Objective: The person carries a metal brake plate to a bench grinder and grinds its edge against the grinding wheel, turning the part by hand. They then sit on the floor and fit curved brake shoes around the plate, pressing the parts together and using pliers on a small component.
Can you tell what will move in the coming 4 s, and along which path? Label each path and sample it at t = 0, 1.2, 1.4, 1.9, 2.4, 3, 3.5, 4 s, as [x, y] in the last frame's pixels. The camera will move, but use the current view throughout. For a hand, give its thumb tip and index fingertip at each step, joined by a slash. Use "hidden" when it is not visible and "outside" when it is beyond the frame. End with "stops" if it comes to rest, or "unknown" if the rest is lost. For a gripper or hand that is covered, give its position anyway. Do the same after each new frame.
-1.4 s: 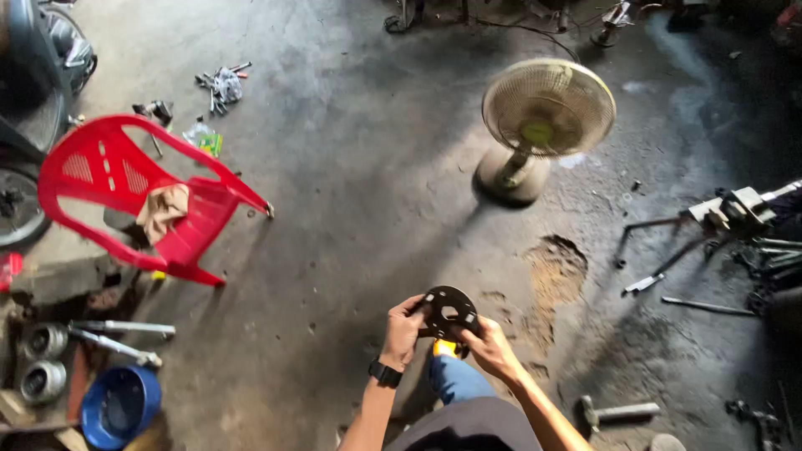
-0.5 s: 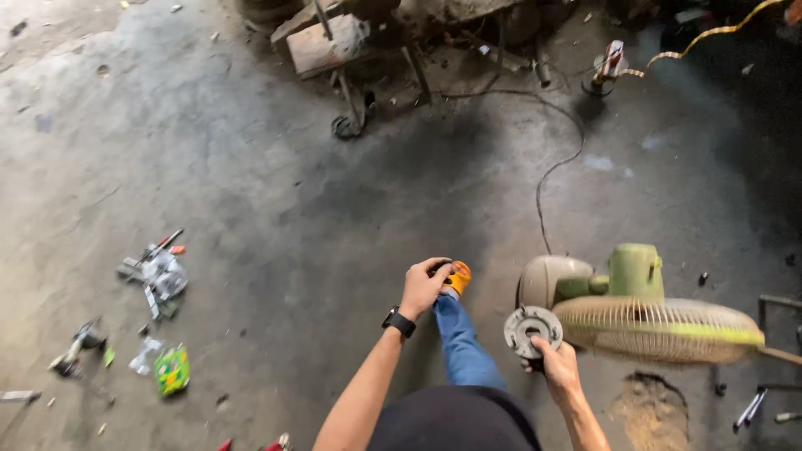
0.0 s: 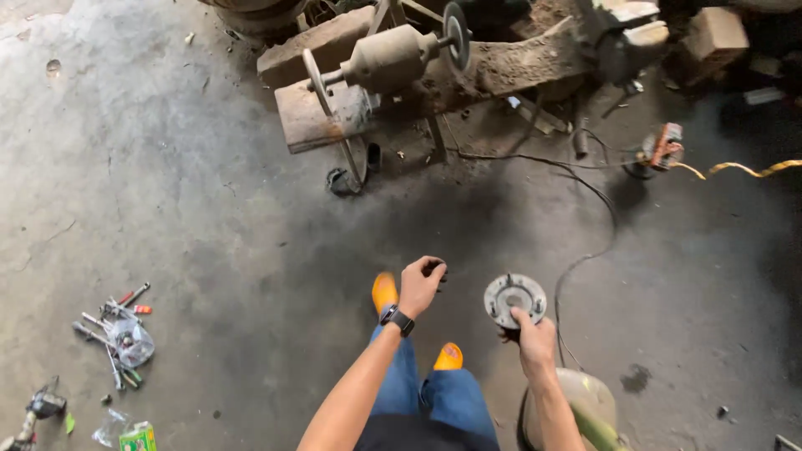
round metal brake plate: [515, 301] [482, 131] [480, 109] [474, 71] [487, 78] [470, 78] [456, 79] [469, 89]
small dark metal part: [434, 268] hidden hidden hidden hidden hidden hidden [455, 103]
left hand: [443, 265]/[444, 264] [464, 134]/[471, 140] [469, 116]/[472, 124] [466, 84]/[471, 90] [476, 82]/[480, 91] [461, 53]/[463, 63] [448, 70]/[448, 77] [466, 95]/[466, 101]
right hand: [515, 311]/[509, 312] [482, 125]/[480, 131] [478, 99]/[480, 103] [471, 56]/[474, 64] [485, 73]/[486, 80] [482, 92]/[479, 93] [464, 81]/[462, 85] [466, 78]/[468, 83]

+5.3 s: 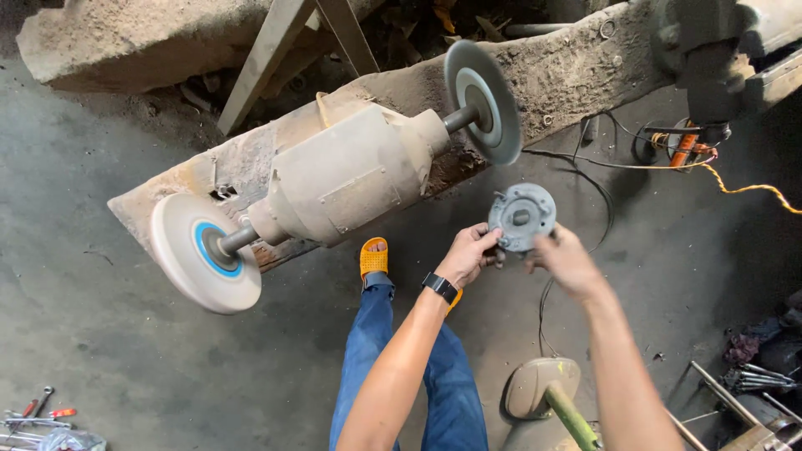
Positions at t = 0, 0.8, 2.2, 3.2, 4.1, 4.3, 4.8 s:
round metal brake plate: [521, 217] [526, 165] [503, 237] [501, 190] [503, 228] [501, 204] [497, 186]
small dark metal part: [494, 257] [512, 215] [460, 234] [467, 200] hidden hidden hidden
left hand: [500, 231]/[504, 237] [510, 185]/[513, 191] [477, 237]/[478, 221] [488, 193]/[490, 193] [495, 224]/[491, 223] [499, 198]/[492, 207] [495, 170]/[488, 183]
right hand: [541, 223]/[519, 238] [532, 171]/[534, 178] [517, 227]/[518, 211] [509, 183]/[513, 189] [534, 222]/[510, 218] [512, 203]/[507, 205] [503, 187]/[497, 188]

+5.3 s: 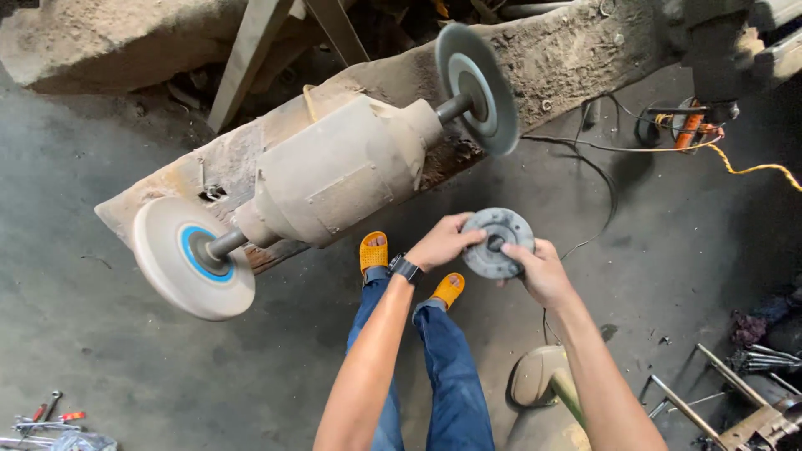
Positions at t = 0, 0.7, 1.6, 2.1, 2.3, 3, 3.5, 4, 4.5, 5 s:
round metal brake plate: [496, 243] [504, 175] [529, 197] [523, 154] [538, 171] [501, 186] [501, 170] [519, 246] [508, 185] [513, 176]
small dark metal part: hidden [474, 180] [508, 236] [509, 201] [516, 215] hidden hidden [478, 236] [476, 201] [481, 192]
left hand: [485, 234]/[490, 228] [495, 174]/[488, 173] [506, 209]/[508, 212] [504, 173]/[510, 175] [516, 185]/[519, 190] [481, 168]/[489, 182] [475, 146]/[478, 163] [499, 242]/[498, 230] [496, 193]/[497, 190] [502, 183]/[504, 186]
right hand: [505, 249]/[494, 246] [510, 171]/[517, 180] [535, 198]/[526, 198] [533, 150]/[535, 160] [545, 171]/[545, 179] [514, 187]/[506, 184] [514, 167]/[511, 169] [525, 248]/[527, 225] [521, 188]/[520, 189] [524, 174]/[525, 183]

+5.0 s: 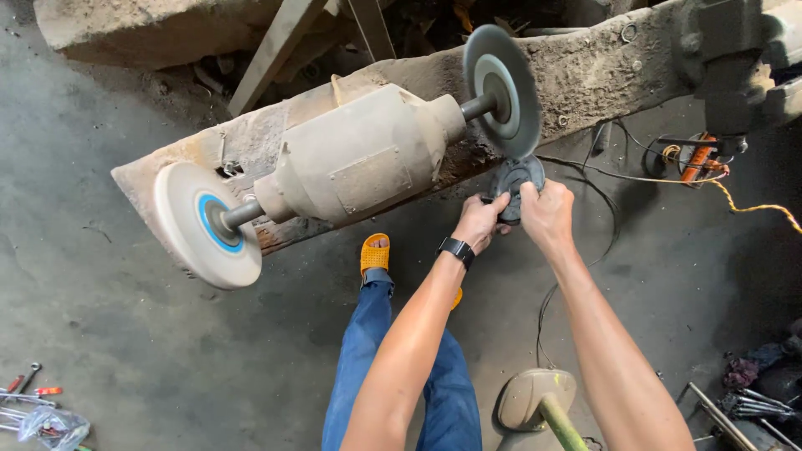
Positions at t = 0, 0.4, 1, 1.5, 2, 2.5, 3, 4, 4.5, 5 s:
round metal brake plate: [519, 187] [557, 242] [506, 182] [495, 185] [514, 241] [514, 186] [520, 185] [536, 167] [557, 189] [505, 216]
small dark metal part: [486, 200] hidden hidden hidden [477, 233] [483, 190] [490, 191] [516, 209] [527, 228] hidden
left hand: [507, 192]/[509, 196] [523, 234]/[532, 234] [514, 181]/[506, 191] [498, 191]/[490, 200] [499, 231]/[499, 231] [503, 183]/[501, 182] [513, 184]/[507, 184] [512, 181]/[522, 185] [525, 199]/[530, 208] [492, 200]/[499, 208]
right hand: [531, 184]/[530, 194] [580, 236]/[568, 236] [518, 194]/[514, 193] [511, 204]/[504, 200] [522, 246]/[519, 241] [524, 181]/[523, 180] [531, 182]/[527, 179] [545, 164]/[547, 171] [559, 191]/[554, 192] [517, 220]/[509, 218]

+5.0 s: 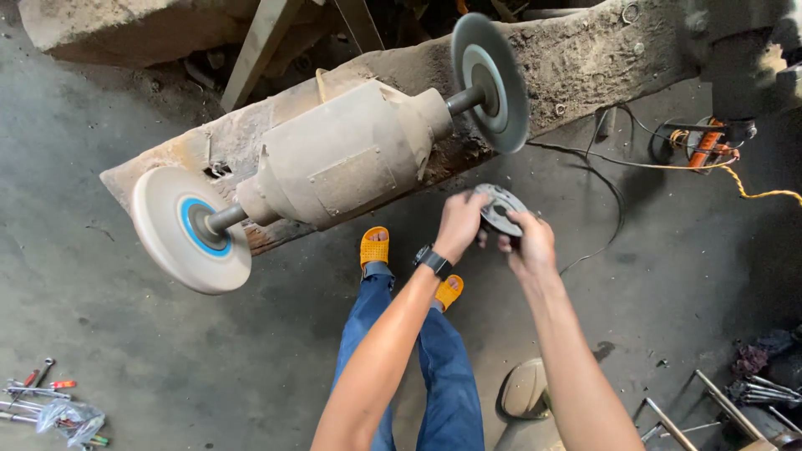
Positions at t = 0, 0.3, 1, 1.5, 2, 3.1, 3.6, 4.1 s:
round metal brake plate: [501, 209] [505, 172] [523, 226] [519, 259] [506, 252] [535, 179] [538, 157] [539, 241]
small dark metal part: hidden hidden hidden [474, 244] [468, 240] hidden [514, 198] [511, 277]
left hand: [487, 194]/[494, 202] [480, 148]/[483, 170] [499, 223]/[506, 220] [498, 246]/[504, 233] [489, 246]/[489, 231] [506, 192]/[514, 196] [510, 173]/[517, 178] [532, 274]/[529, 274]
right hand: [513, 213]/[506, 211] [516, 172]/[509, 169] [534, 229]/[537, 208] [524, 268]/[541, 248] [513, 266]/[520, 239] [546, 186]/[544, 185] [548, 158]/[545, 165] [561, 239]/[554, 223]

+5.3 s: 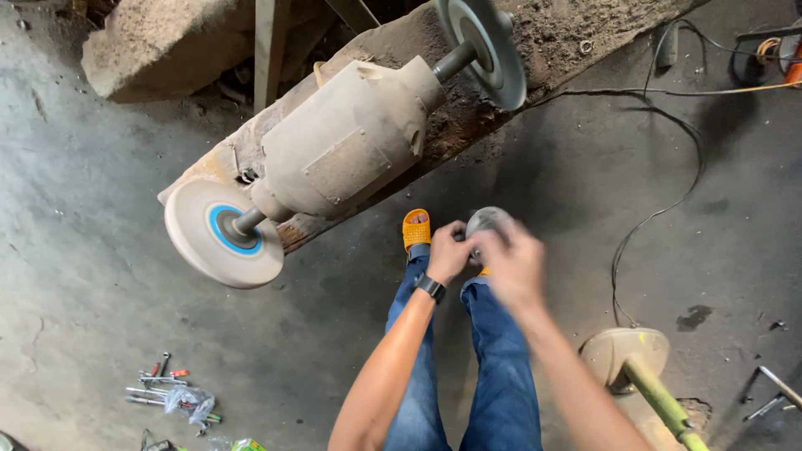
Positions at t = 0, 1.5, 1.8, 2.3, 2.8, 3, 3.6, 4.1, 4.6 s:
round metal brake plate: [489, 231] outside outside outside outside outside outside outside outside
small dark metal part: [460, 236] outside outside outside outside outside outside outside outside
left hand: [480, 237]/[475, 235] outside outside outside outside outside outside outside outside
right hand: [481, 233]/[477, 218] outside outside outside outside outside outside outside outside

